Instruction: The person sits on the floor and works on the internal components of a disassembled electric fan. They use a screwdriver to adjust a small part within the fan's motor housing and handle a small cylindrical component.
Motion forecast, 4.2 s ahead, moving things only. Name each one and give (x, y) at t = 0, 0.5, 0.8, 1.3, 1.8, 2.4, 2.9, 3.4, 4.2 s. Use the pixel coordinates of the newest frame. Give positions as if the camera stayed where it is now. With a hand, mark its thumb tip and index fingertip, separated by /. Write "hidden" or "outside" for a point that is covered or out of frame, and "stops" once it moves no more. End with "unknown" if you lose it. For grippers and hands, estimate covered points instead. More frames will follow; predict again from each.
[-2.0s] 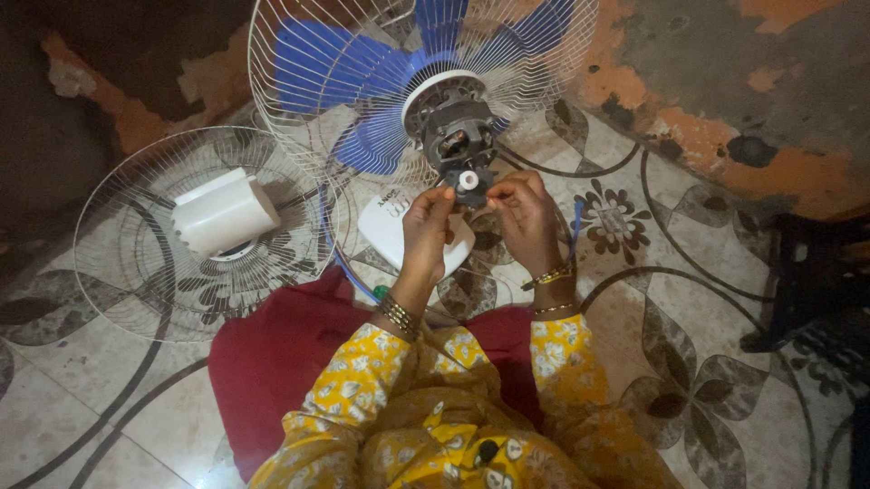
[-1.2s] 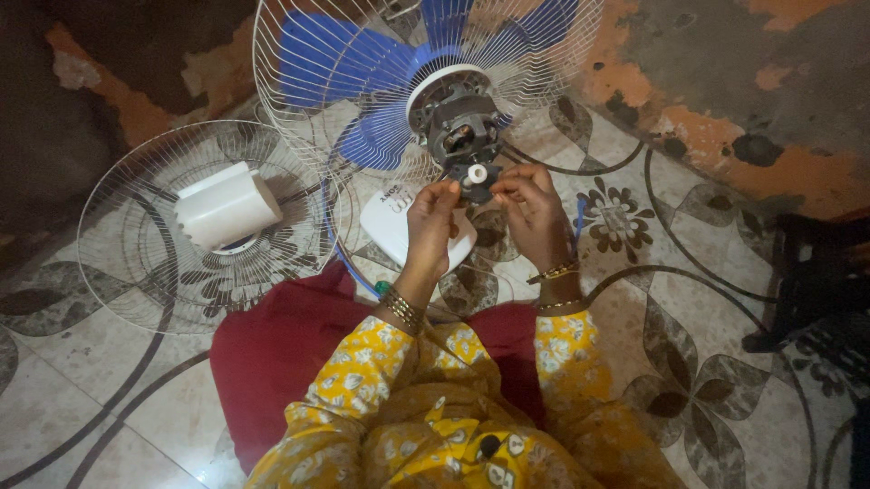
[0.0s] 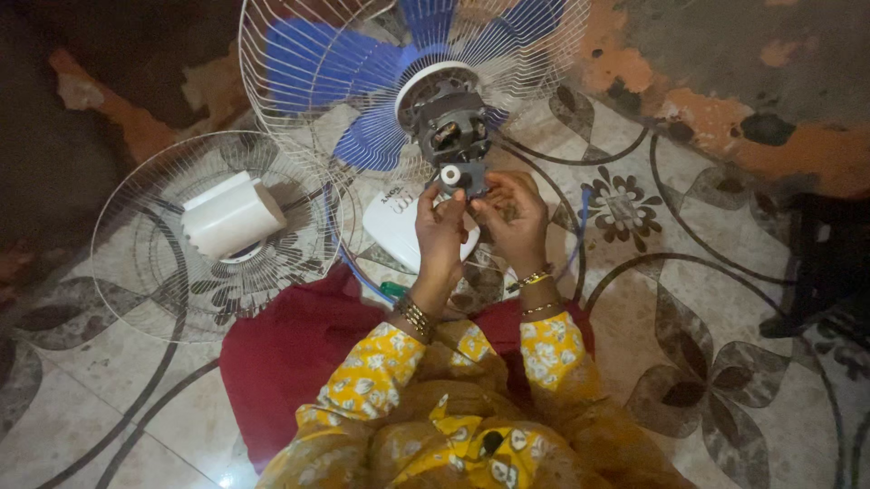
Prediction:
left hand: (460, 195)/(449, 183) (460, 193)/(444, 181) (434, 191)/(438, 184) (438, 189)/(438, 180) (428, 179)/(437, 183) (449, 200)/(435, 168) stops

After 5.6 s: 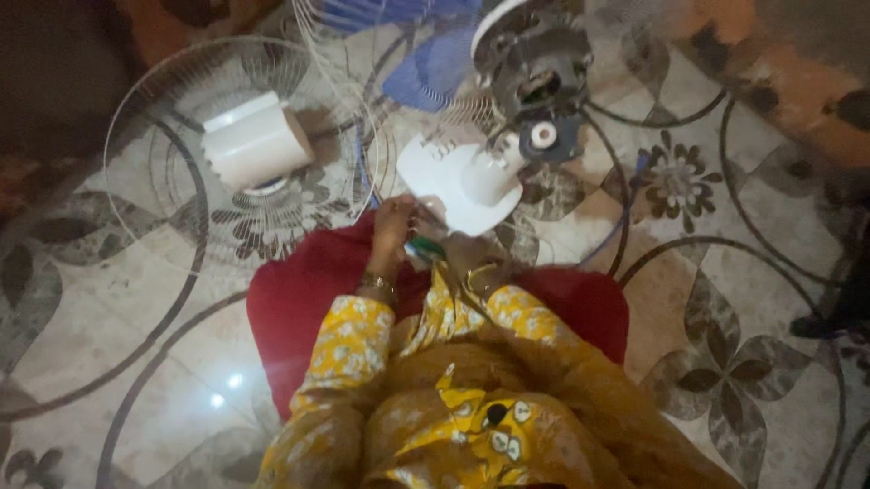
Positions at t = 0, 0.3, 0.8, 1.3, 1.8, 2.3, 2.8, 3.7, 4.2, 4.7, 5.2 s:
green-handled screwdriver: (426, 249) (434, 246) (472, 220) (586, 199) (705, 277) (760, 259) (721, 142) (731, 99) (712, 90) (712, 88) (690, 83)
gray fan gearbox with white knob: (549, 140) (549, 140) (549, 140) (549, 140) (549, 140) (549, 140) (549, 140) (549, 140) (549, 140) (554, 122) (556, 121)
left hand: (413, 202)/(415, 198) (423, 190)/(427, 191) (437, 189)/(439, 184) (475, 194)/(479, 186) (506, 218)/(512, 213) (581, 169)/(588, 178) (582, 166)/(589, 187) (539, 167)/(531, 170) (536, 164)/(540, 158) (539, 170)/(544, 152) (542, 171)/(545, 147)
right hand: (436, 255)/(446, 254) (442, 255)/(445, 247) (483, 239)/(488, 222) (558, 201)/(576, 197) (727, 259)/(684, 251) (734, 254)/(743, 232) (615, 159)/(620, 152) (636, 115)/(632, 108) (621, 118)/(620, 108) (619, 114)/(621, 101) (612, 118)/(647, 67)

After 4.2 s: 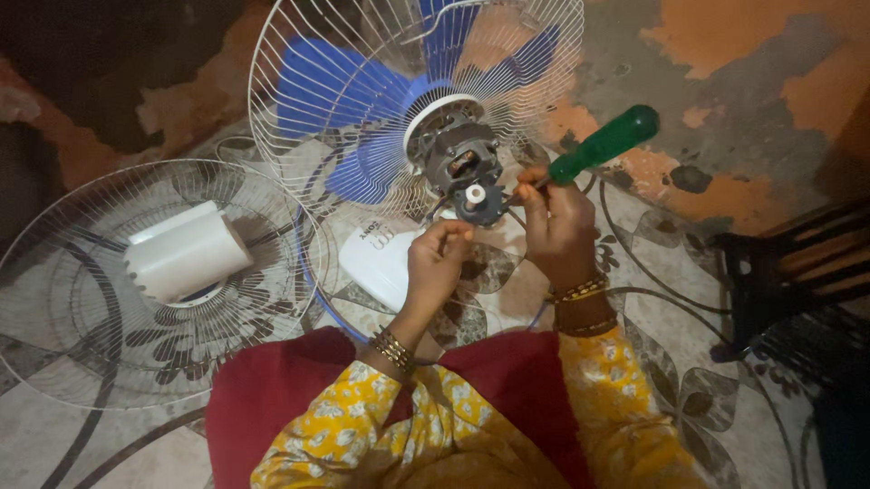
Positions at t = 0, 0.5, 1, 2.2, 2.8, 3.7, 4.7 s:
green-handled screwdriver: (578, 160) (577, 159) (563, 158) (578, 158) (605, 175) (609, 182) (610, 235)
gray fan gearbox with white knob: (478, 202) (478, 198) (479, 197) (481, 194) (479, 194) (479, 194) (493, 187)
left hand: (470, 234)/(471, 230) (474, 238)/(474, 224) (477, 239)/(474, 220) (471, 238)/(469, 222) (472, 238)/(470, 220) (471, 238)/(465, 219) (514, 232)/(512, 198)
right hand: (526, 185)/(523, 180) (524, 183)/(523, 175) (520, 187)/(534, 151) (535, 191)/(530, 175) (547, 188)/(561, 167) (552, 194)/(577, 154) (574, 210)/(559, 203)

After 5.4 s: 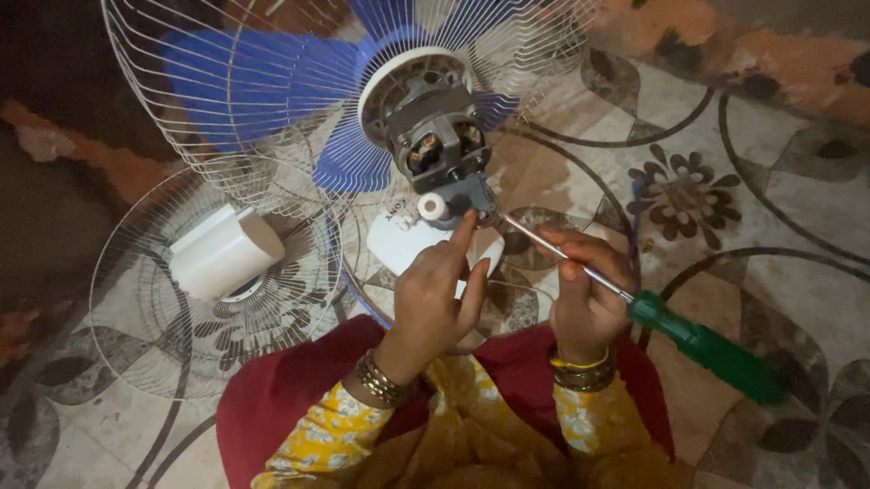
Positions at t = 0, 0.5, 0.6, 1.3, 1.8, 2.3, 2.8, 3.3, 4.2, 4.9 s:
green-handled screwdriver: (646, 310) (633, 319) (630, 320) (643, 311) (425, 327) (410, 326) (396, 326) stops
gray fan gearbox with white knob: (457, 202) (463, 206) (460, 205) (450, 213) (450, 213) (450, 213) (450, 213) (450, 213) (447, 217) (486, 198)
left hand: (484, 262)/(469, 213) (487, 245)/(479, 207) (488, 238)/(482, 207) (389, 249)/(400, 253) (348, 238)/(371, 222) (363, 247)/(395, 234) (433, 253)/(457, 250) (448, 246)/(470, 232) (435, 216)/(475, 205) (465, 215)/(478, 209)
right hand: (566, 262)/(568, 250) (556, 269)/(557, 256) (554, 268)/(557, 257) (564, 296)/(554, 280) (441, 308)/(443, 300) (460, 270)/(454, 245) (474, 285)/(476, 265) (465, 293)/(465, 280) (445, 265)/(443, 254) (467, 258)/(467, 245)

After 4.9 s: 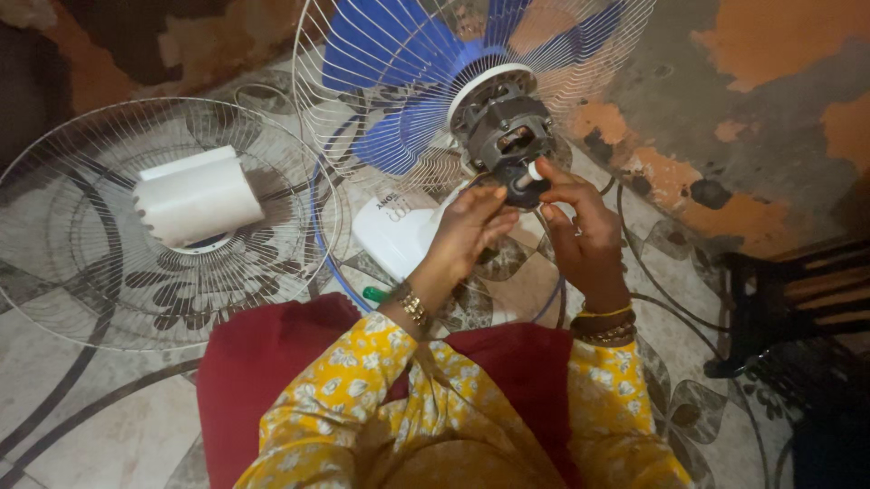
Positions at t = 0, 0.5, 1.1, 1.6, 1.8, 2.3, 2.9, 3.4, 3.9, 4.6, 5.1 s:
left hand: (499, 192)/(501, 193) (509, 193)/(506, 194) (505, 191)/(505, 193) (508, 194)/(502, 192) (508, 195)/(503, 194) (509, 195)/(504, 194) (515, 215)/(506, 195) (510, 220)/(509, 193) (516, 220)/(510, 192) (527, 225)/(533, 194) (530, 230)/(538, 197)
right hand: (547, 204)/(547, 195) (594, 193)/(601, 186) (566, 203)/(569, 195) (564, 206)/(570, 196) (560, 201)/(563, 192) (553, 201)/(555, 191) (545, 200)/(552, 188) (541, 207)/(552, 198) (536, 205)/(555, 197) (540, 213)/(543, 193) (540, 205)/(547, 191)

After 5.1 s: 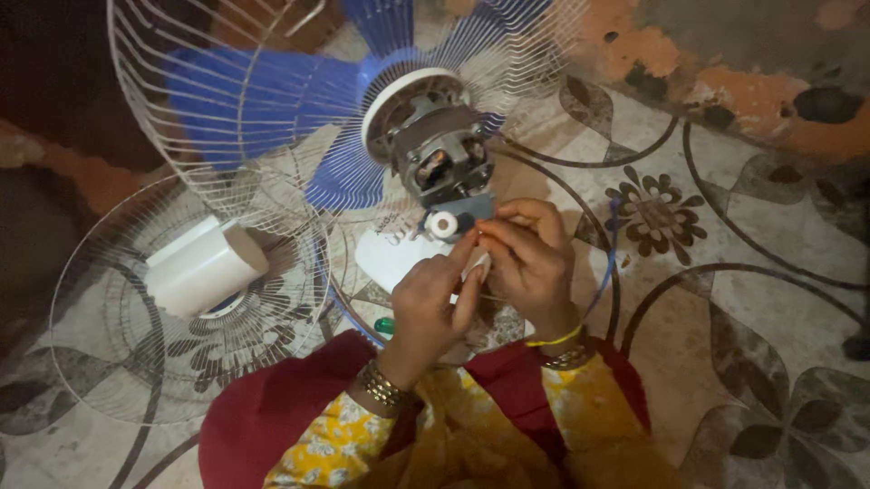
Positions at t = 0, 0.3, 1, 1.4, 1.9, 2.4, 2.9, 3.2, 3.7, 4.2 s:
left hand: (476, 268)/(471, 231) (469, 274)/(462, 236) (447, 262)/(423, 228) (451, 262)/(431, 228) (454, 265)/(439, 226) (454, 268)/(437, 225) (455, 271)/(437, 224) (461, 272)/(441, 223) (452, 269)/(422, 218) (460, 277)/(437, 229)
right hand: (485, 235)/(485, 218) (502, 229)/(505, 217) (506, 228)/(504, 218) (503, 230)/(502, 219) (500, 237)/(492, 228) (495, 239)/(493, 213) (501, 231)/(503, 221) (499, 236)/(501, 216) (506, 233)/(500, 209) (502, 228)/(495, 214)

